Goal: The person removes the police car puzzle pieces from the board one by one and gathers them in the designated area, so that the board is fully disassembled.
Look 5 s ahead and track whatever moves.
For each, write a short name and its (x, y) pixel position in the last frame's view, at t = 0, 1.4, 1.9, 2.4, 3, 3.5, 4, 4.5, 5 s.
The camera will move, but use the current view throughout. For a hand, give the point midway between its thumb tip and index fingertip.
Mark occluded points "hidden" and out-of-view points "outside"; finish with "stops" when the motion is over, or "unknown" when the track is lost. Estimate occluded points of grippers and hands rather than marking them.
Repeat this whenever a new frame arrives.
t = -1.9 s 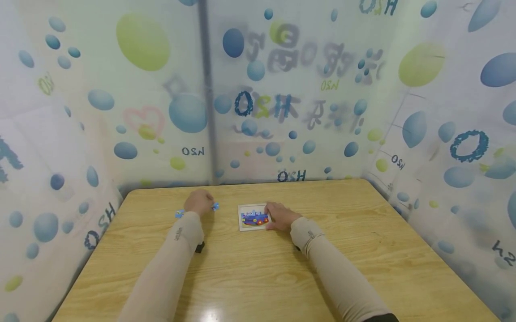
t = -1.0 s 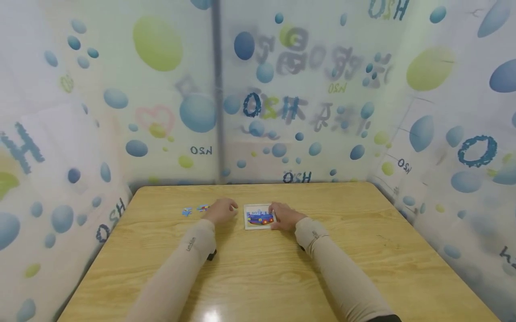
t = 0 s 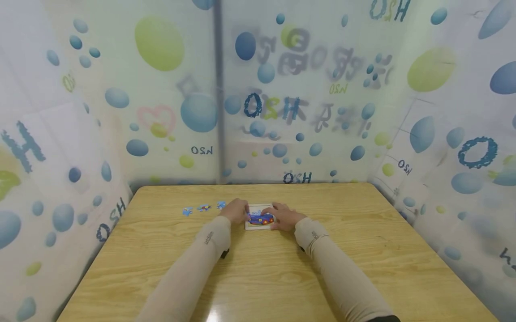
blue puzzle piece with car rear: (251, 216) (252, 216) (251, 213) (244, 215) (230, 215) (220, 216) (209, 217) (194, 221) (188, 222)
left hand: (245, 217) (245, 213) (244, 212) (238, 212) (223, 211) (213, 212) (201, 214) (186, 217) (180, 220)

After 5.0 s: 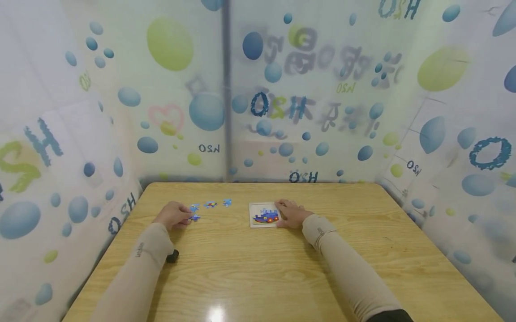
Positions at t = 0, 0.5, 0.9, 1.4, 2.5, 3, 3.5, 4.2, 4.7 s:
left hand: (187, 216) (186, 218) (186, 217) (195, 208) (254, 212) stops

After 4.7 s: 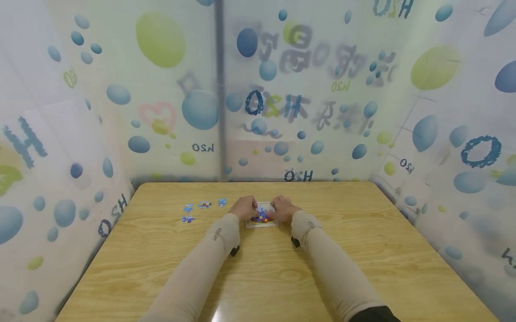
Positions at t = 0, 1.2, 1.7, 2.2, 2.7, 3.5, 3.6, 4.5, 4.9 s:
blue puzzle piece with car windows: (261, 212) (259, 209) (248, 208) (224, 211) (207, 214) stops
left hand: (253, 212) (254, 208) (242, 207) (217, 209) (200, 214) (201, 214) (203, 214) (255, 210) (260, 214)

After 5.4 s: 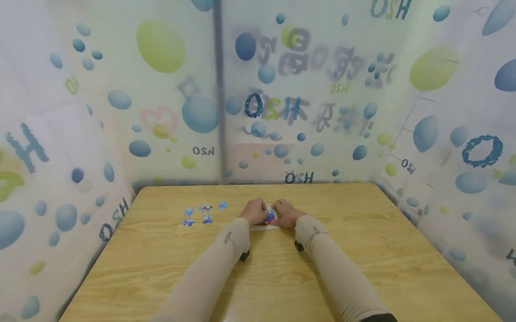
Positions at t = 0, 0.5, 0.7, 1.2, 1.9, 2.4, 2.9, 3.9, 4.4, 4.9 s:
blue puzzle piece with car hood: (270, 216) (270, 214) (269, 212) (253, 212) (234, 215) (227, 217) stops
left hand: (262, 213) (264, 213) (262, 212) (246, 210) (226, 213) (219, 215) (220, 212) (247, 224) stops

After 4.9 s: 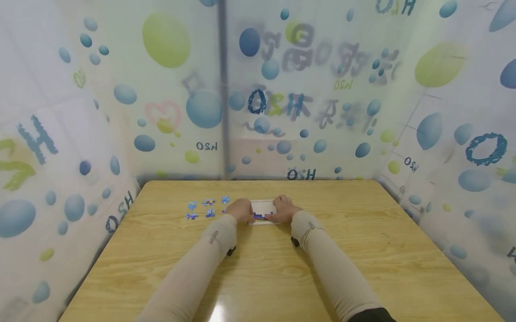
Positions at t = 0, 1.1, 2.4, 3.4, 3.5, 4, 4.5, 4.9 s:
dark blue corner puzzle piece: (256, 216) (243, 213) (192, 219) (188, 227) stops
left hand: (249, 220) (237, 212) (186, 222) (181, 223) (183, 220) (245, 213) (258, 220) (258, 220)

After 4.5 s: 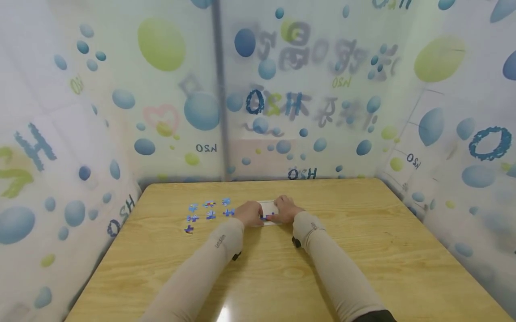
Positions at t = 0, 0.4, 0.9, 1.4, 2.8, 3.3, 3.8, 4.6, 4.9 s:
blue and red puzzle piece with yellow headlight: (265, 218) (266, 217) (268, 217) (263, 216) (217, 222) (211, 227) stops
left hand: (259, 221) (259, 221) (260, 218) (254, 215) (210, 222) (203, 227) (203, 227) (237, 214) (258, 218)

